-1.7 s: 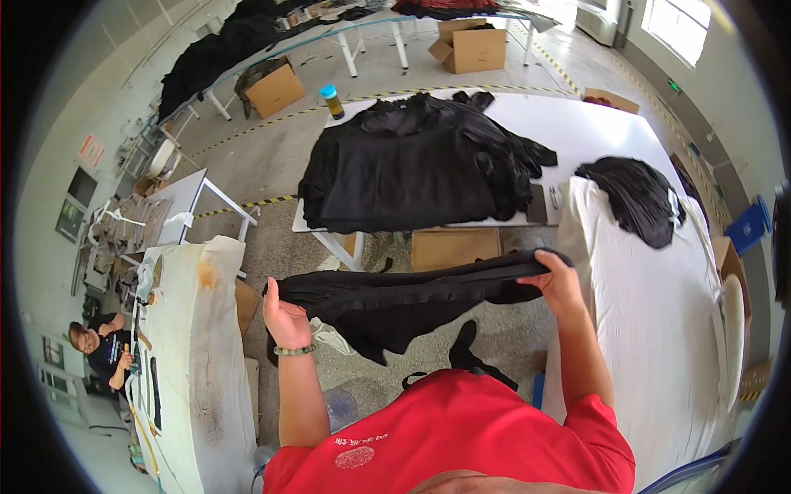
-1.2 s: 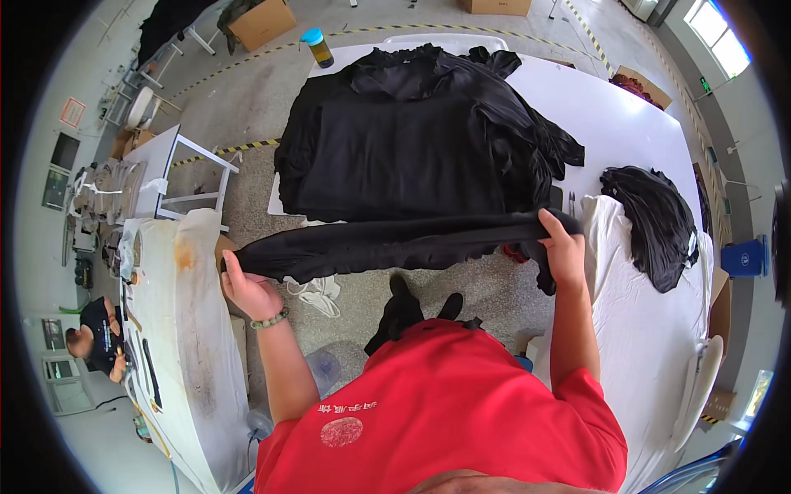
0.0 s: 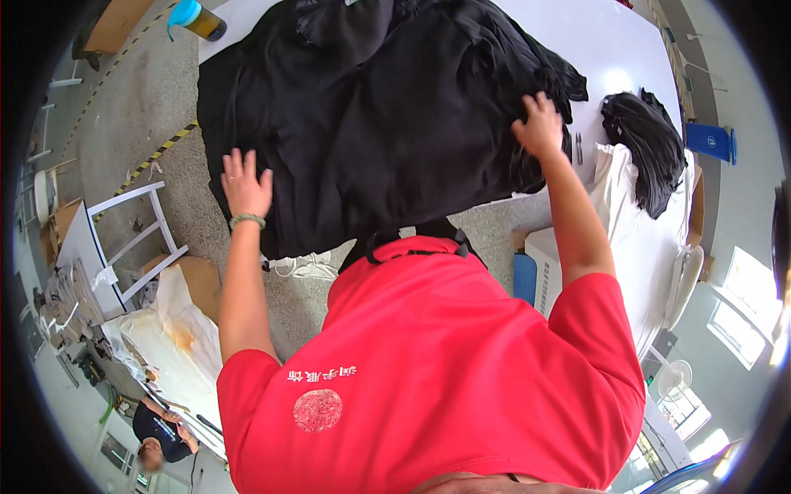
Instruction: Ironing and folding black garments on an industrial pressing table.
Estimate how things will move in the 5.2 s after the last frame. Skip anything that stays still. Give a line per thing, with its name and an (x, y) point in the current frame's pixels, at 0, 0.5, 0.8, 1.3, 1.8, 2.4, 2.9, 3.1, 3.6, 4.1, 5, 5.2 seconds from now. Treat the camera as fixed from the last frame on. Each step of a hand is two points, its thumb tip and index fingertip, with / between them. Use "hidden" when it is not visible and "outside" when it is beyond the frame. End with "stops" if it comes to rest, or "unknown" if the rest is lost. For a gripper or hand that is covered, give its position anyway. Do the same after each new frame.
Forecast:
black long-sleeved blouse: (383, 123) (387, 122) (385, 120) (394, 120) (405, 49) stops
left hand: (266, 171)/(247, 151) (296, 234)/(287, 221) (280, 205)/(270, 185) (250, 158)/(243, 145) outside/(204, 485) outside/(411, 475) (642, 415)/(658, 391) (651, 407)/(660, 389) (551, 175)/(558, 153) (563, 160)/(565, 143) (678, 179)/(687, 170) (681, 154)/(688, 141)
right hand: (522, 120)/(533, 96) (517, 176)/(528, 154) (527, 182)/(537, 160) (557, 161)/(563, 150) (557, 178)/(563, 176) (499, 281)/(498, 280) (493, 327)/(487, 327) (491, 346)/(486, 346) (461, 346)/(458, 345) (524, 344)/(518, 343) (541, 327)/(534, 325) (533, 333)/(527, 331)

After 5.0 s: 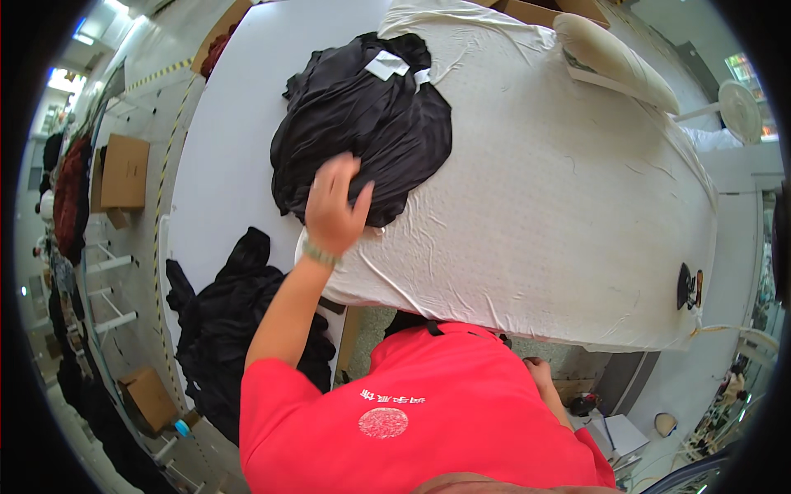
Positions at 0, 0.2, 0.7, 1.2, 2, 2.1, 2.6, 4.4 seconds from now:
black blouse with neck ties: (365, 123) (362, 131) (341, 117) (496, 189) (518, 204) (516, 211) (504, 218) (677, 202)
left hand: (369, 184)/(354, 162) (374, 101)/(352, 83) (432, 61)/(419, 59) (593, 295)/(595, 282) (588, 296)/(589, 293) (570, 323)/(568, 319) (545, 161)/(544, 143) (753, 230)/(742, 213)
right hand: (526, 360)/(524, 360) (525, 371)/(522, 370) (523, 382)/(520, 383) (605, 352)/(600, 351) (610, 229)/(614, 221) (612, 219)/(609, 218) (686, 325)/(680, 316) (753, 302)/(753, 299)

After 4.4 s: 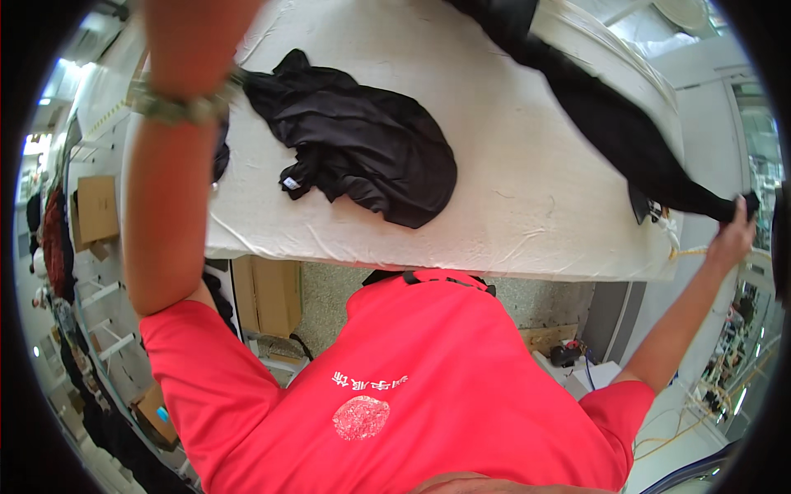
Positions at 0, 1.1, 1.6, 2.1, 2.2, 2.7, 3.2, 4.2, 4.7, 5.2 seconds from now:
black blouse with neck ties: (556, 68) (530, 98) (520, 106) (522, 109) (514, 71) (479, 166) (505, 176) (545, 189) (671, 246) (546, 20)
crumpled black garment: (365, 142) (322, 71) (273, 63) (302, 62) stops
left hand: outside (262, 75)/(239, 60) (276, 70)/(273, 63) (432, 106)/(451, 102) (291, 18)/(313, 5) outside (229, 166)/(230, 163) (532, 206)/(526, 217) (627, 211)/(626, 190) unknown
right hand: (745, 201)/(746, 199) (544, 186)/(547, 174) (559, 223)/(564, 207) (635, 213)/(642, 196) (701, 257)/(704, 249) (710, 300)/(708, 296) (686, 258)/(681, 250) (657, 212)/(664, 203) (693, 258)/(693, 253) (701, 179)/(704, 173)

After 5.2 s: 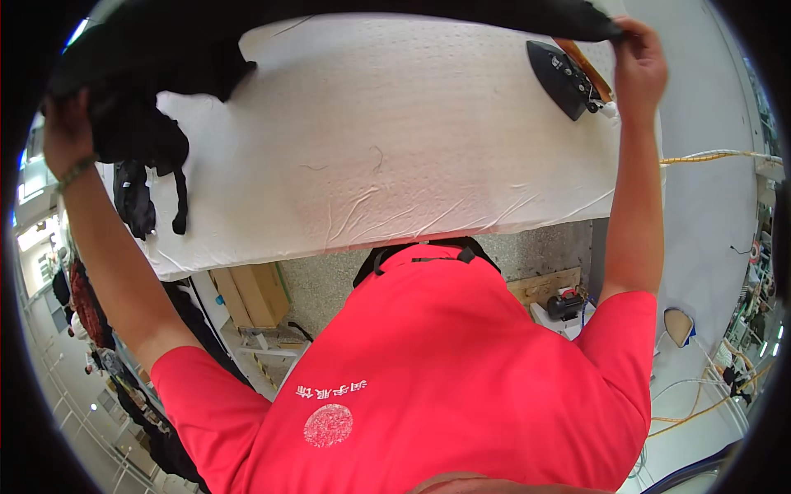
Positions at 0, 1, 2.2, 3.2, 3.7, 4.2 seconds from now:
black blouse with neck ties: (173, 62) (247, 150) (218, 114) (261, 168) (262, 175) (267, 163)
right hand: (608, 37)/(608, 24) (496, 162)/(505, 142) (487, 92)/(485, 77) (521, 157)/(515, 155) (522, 179)/(517, 165) (536, 175)/(534, 172)

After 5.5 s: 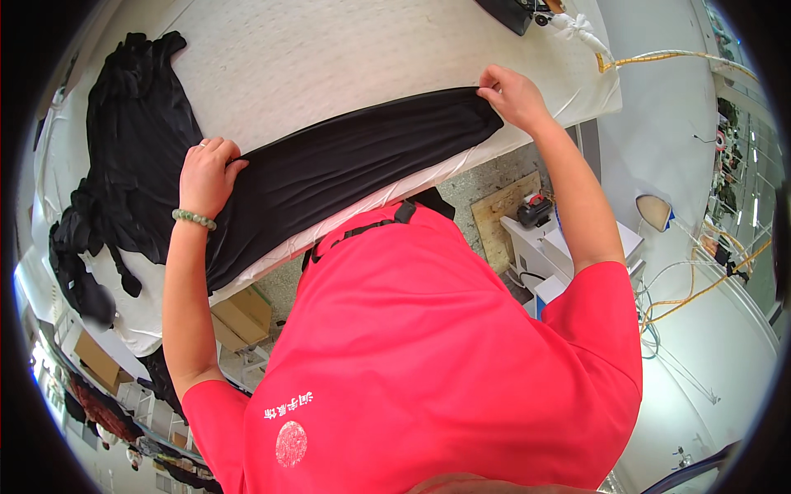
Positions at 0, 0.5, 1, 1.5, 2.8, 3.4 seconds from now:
black blouse with neck ties: (173, 167) (167, 165) (188, 166) (179, 157) (264, 184) (273, 206)
steam iron with wooden handle: (517, 11) (517, 11) (517, 11) (517, 11) (517, 11) (463, 5)
left hand: (240, 160)/(232, 157) (240, 149)/(229, 151) (245, 151)/(236, 155) (240, 135)/(233, 134) (503, 97)/(499, 78) (507, 109)/(497, 92)
right hand: (482, 91)/(486, 85) (476, 73)/(480, 73) (437, 84)/(443, 83) (461, 61)/(467, 61) (491, 67)/(496, 62) (494, 1)/outside

